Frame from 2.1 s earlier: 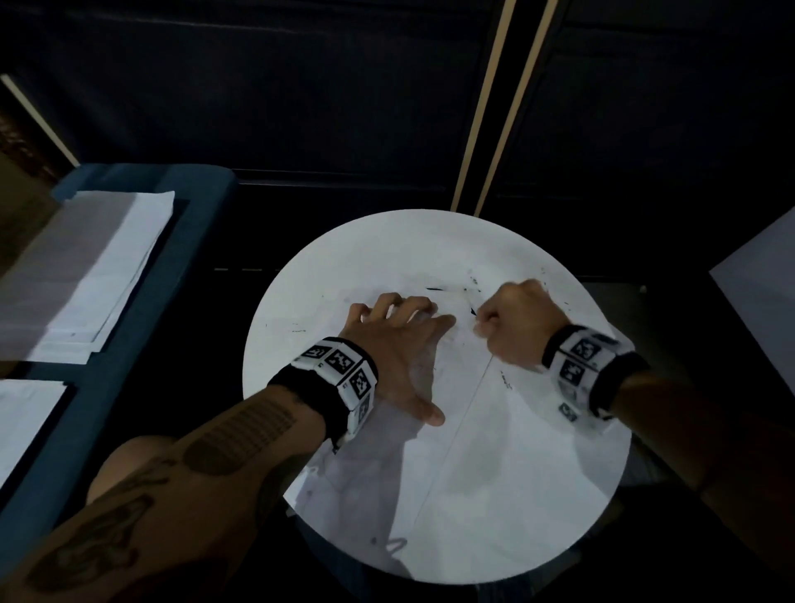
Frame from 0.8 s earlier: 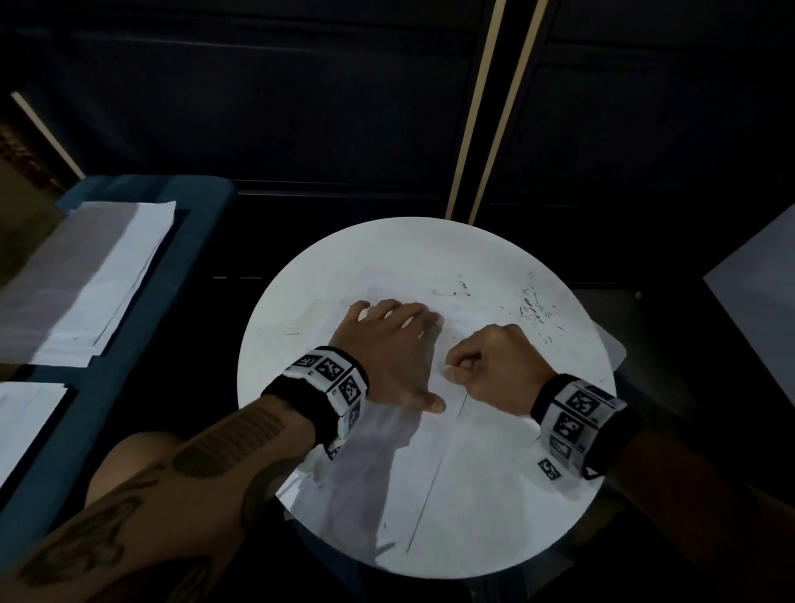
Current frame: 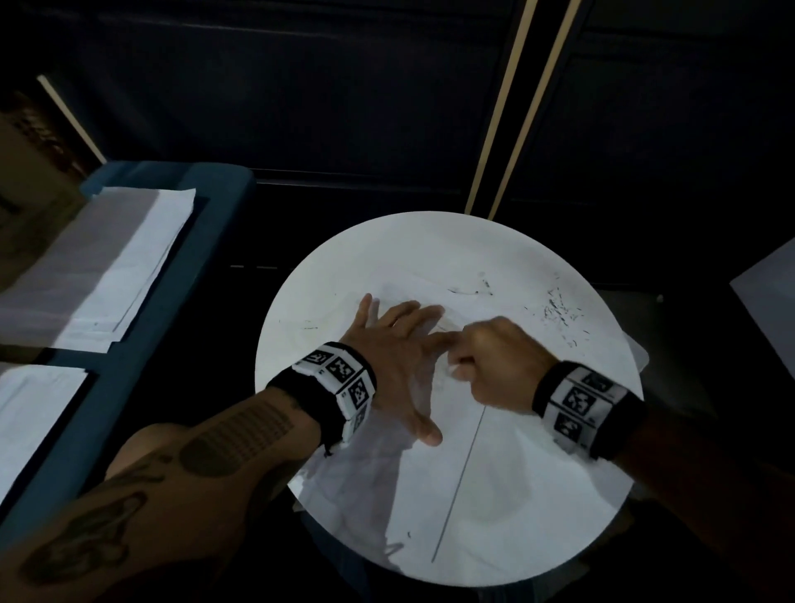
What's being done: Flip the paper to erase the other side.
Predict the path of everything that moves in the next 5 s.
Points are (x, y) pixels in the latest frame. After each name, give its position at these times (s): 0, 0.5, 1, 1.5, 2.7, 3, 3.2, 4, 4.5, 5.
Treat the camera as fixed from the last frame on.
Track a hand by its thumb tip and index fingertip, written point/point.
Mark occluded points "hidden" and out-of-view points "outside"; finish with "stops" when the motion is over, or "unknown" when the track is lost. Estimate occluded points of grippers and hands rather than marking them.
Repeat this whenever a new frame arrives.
small white eraser: (452, 368) (432, 395) (448, 366) (452, 356) (448, 357) (443, 358) (422, 386) (413, 392) (426, 372) (437, 352)
left hand: (440, 439)/(462, 327) (442, 438)/(460, 328) (440, 439)/(460, 328) (441, 438)/(459, 329) (419, 419)/(445, 317) (417, 422)/(449, 326) (417, 423)/(453, 327) (418, 423)/(452, 324) (417, 423)/(447, 325) (415, 422)/(444, 324)
right hand: (462, 370)/(471, 384) (444, 403)/(424, 402) (456, 368)/(443, 374) (468, 358)/(450, 363) (451, 353)/(446, 361) (450, 357)/(441, 361) (445, 393)/(423, 401) (452, 401)/(422, 405) (455, 381)/(432, 380) (466, 358)/(442, 361)

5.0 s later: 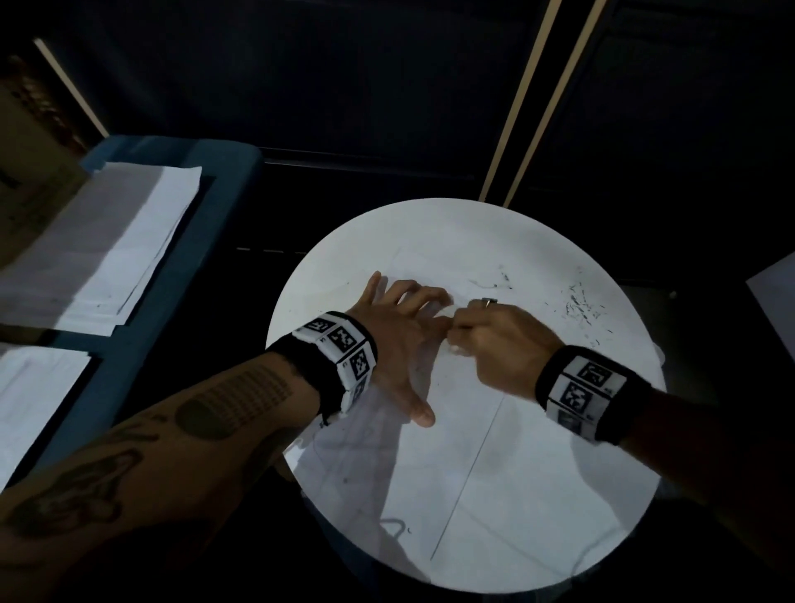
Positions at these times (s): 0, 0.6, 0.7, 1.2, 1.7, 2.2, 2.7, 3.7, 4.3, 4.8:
white paper sheet with pencil marks: (407, 408) (407, 408) (407, 407) (408, 408) (410, 406) (418, 399) (436, 405) (429, 409) stops
small white eraser: (453, 348) (445, 383) (454, 375) (458, 381) (474, 383) (514, 359) (531, 371) (472, 351) (460, 364) (473, 348)
left hand: (430, 422)/(461, 319) (431, 422)/(471, 317) (431, 421)/(476, 316) (432, 421)/(475, 314) (432, 419)/(475, 313) (428, 415)/(475, 315) (440, 425)/(422, 319) (446, 421)/(477, 315) stops
right hand: (483, 355)/(458, 358) (481, 393)/(457, 397) (489, 377)/(466, 382) (489, 385)/(468, 389) (504, 386)/(482, 393) (518, 363)/(518, 363) (535, 373)/(535, 378) (481, 352)/(466, 355) (480, 366)/(453, 369) (490, 349)/(467, 353)

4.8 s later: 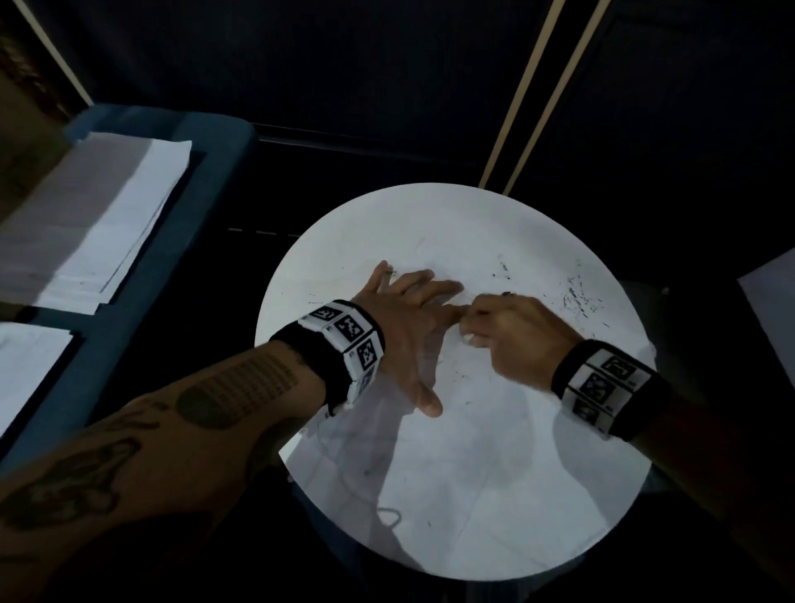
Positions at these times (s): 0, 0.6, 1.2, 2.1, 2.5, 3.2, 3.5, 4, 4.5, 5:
small white eraser: (468, 338) (455, 370) (435, 379) (459, 352) (434, 394) (453, 338) (456, 336) (425, 383) (429, 373) (434, 350)
left hand: (441, 411)/(474, 304) (441, 412)/(477, 303) (441, 411)/(475, 304) (439, 402)/(463, 303) (414, 412)/(462, 307) (417, 411)/(458, 309) (417, 412)/(458, 308) (415, 412)/(461, 307) (416, 412)/(459, 307) (417, 412)/(456, 319)
right hand: (485, 340)/(462, 343) (483, 376)/(455, 381) (470, 388)/(434, 397) (462, 351)/(457, 359) (456, 389)/(443, 403) (480, 341)/(457, 344) (479, 336)/(461, 341) (459, 385)/(430, 395) (455, 378)/(430, 387) (454, 349)/(437, 357)

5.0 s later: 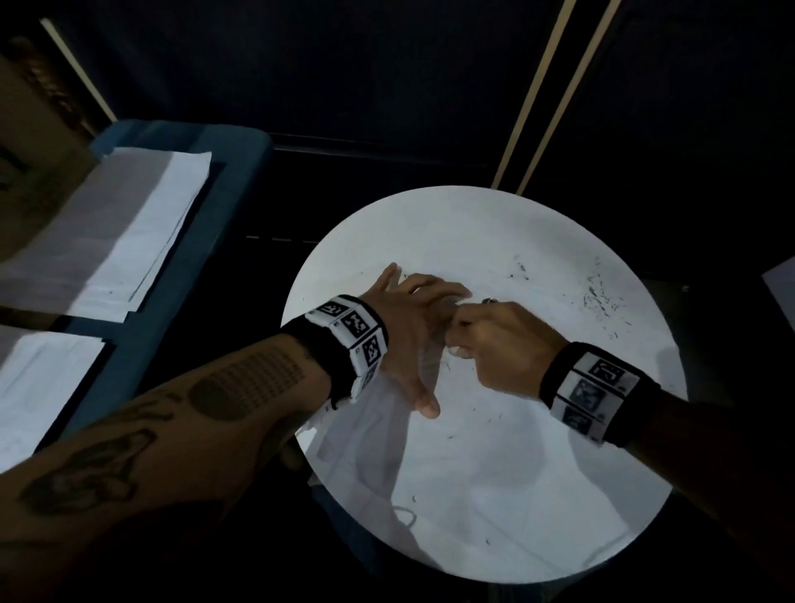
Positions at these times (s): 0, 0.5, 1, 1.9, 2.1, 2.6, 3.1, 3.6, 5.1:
white paper sheet with pencil marks: (445, 403) (444, 402) (445, 403) (446, 401) (447, 401) (464, 412) (460, 413) stops
small white eraser: (455, 351) (457, 347) (432, 385) (437, 384) (466, 342) (485, 358) (467, 351) (468, 336) (449, 395)
left hand: (439, 412)/(475, 320) (437, 412)/(474, 304) (441, 413)/(479, 301) (440, 412)/(476, 297) (442, 409)/(473, 296) (461, 412)/(478, 307) (449, 416)/(479, 309) (450, 417)/(471, 312) (451, 417)/(481, 308)
right hand: (475, 350)/(458, 357) (485, 346)/(462, 353) (478, 397)/(443, 400) (468, 390)/(439, 398) (471, 334)/(472, 344) (492, 356)/(491, 364) (483, 353)/(459, 356) (499, 348)/(473, 344) (492, 410)/(463, 408)

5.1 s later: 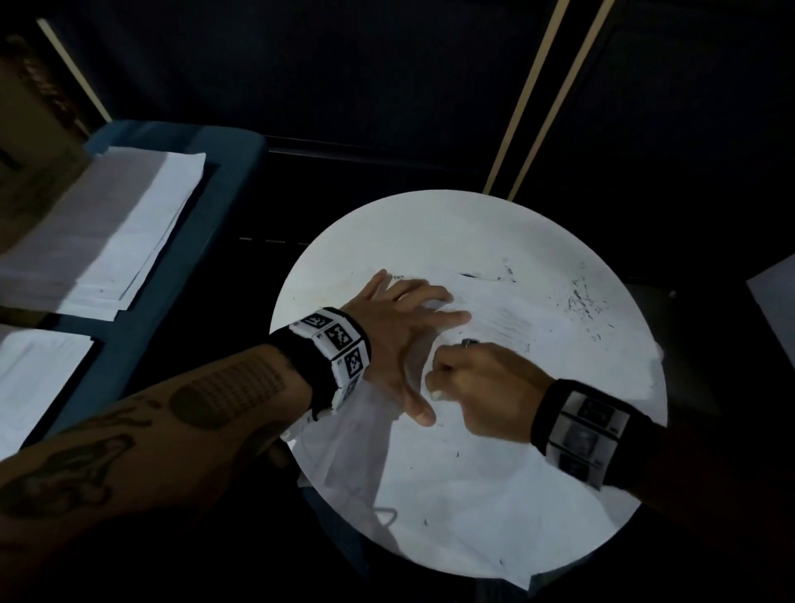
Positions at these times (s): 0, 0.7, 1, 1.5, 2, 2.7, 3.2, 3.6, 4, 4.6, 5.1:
white paper sheet with pencil marks: (445, 414) (451, 412) (477, 428) (477, 428) (453, 400) (487, 334) (542, 278) (553, 268) (536, 269) (493, 253) (463, 268)
small white eraser: (436, 394) (558, 354) (536, 360) (555, 381) (550, 391) (580, 398) (556, 307) (570, 270) (542, 294) hidden hidden
left hand: (437, 415)/(468, 309) (437, 390)/(455, 323) (563, 396)/(553, 350) (497, 345)/(505, 353) (414, 389)/(366, 348) (471, 251)/(446, 258) (534, 215)/(517, 211) (535, 217)/(531, 233) (518, 206)/(496, 233) (469, 205)/(451, 188) (442, 222)/(429, 201)
right hand: (478, 409)/(450, 406) (555, 359)/(559, 363) (545, 361)/(533, 358) (561, 384)/(553, 382) (551, 391)/(551, 399) (583, 399)/(584, 408) (551, 316)/(553, 311) (561, 281)/(566, 278) (538, 300)/(540, 294) (526, 338)/(525, 329) (550, 321)/(554, 313)

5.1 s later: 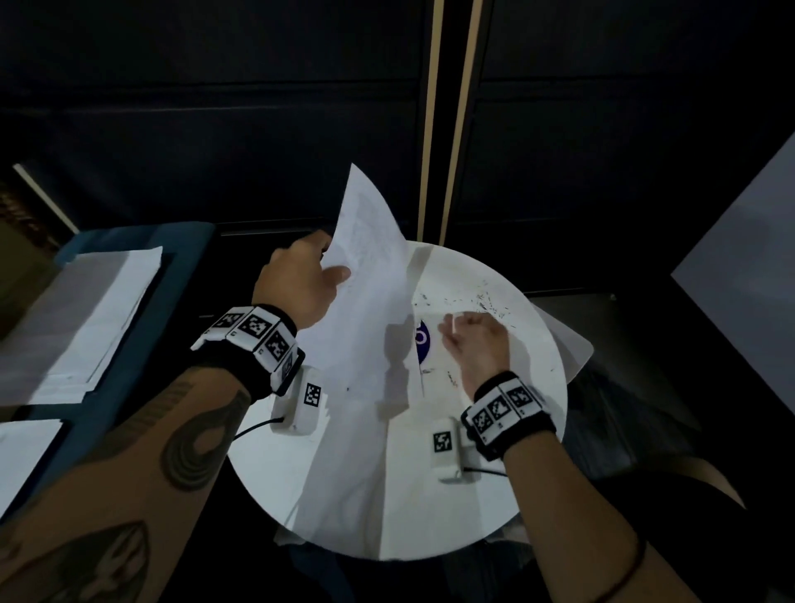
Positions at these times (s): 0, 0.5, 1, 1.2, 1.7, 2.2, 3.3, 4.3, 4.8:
white paper sheet with pencil marks: (364, 298) (305, 329) (292, 344) (290, 344) (303, 345) (355, 373) (378, 391) stops
small white eraser: hidden hidden hidden hidden (417, 340) (478, 317) (385, 416) (354, 424) (391, 417)
left hand: (342, 266)/(332, 252) (271, 294)/(263, 286) (241, 318)/(223, 310) (236, 319)/(217, 309) (250, 317)/(232, 304) (296, 354)/(276, 342) (377, 451)/(364, 368) (371, 454)/(363, 365) (370, 453)/(364, 363)
right hand: (454, 330)/(453, 323) (431, 319)/(428, 305) (377, 304)/(371, 297) (441, 294)/(433, 289) (413, 350)/(409, 343) (479, 321)/(481, 315) (383, 420)/(383, 416) (364, 421)/(356, 428) (393, 418)/(394, 423)

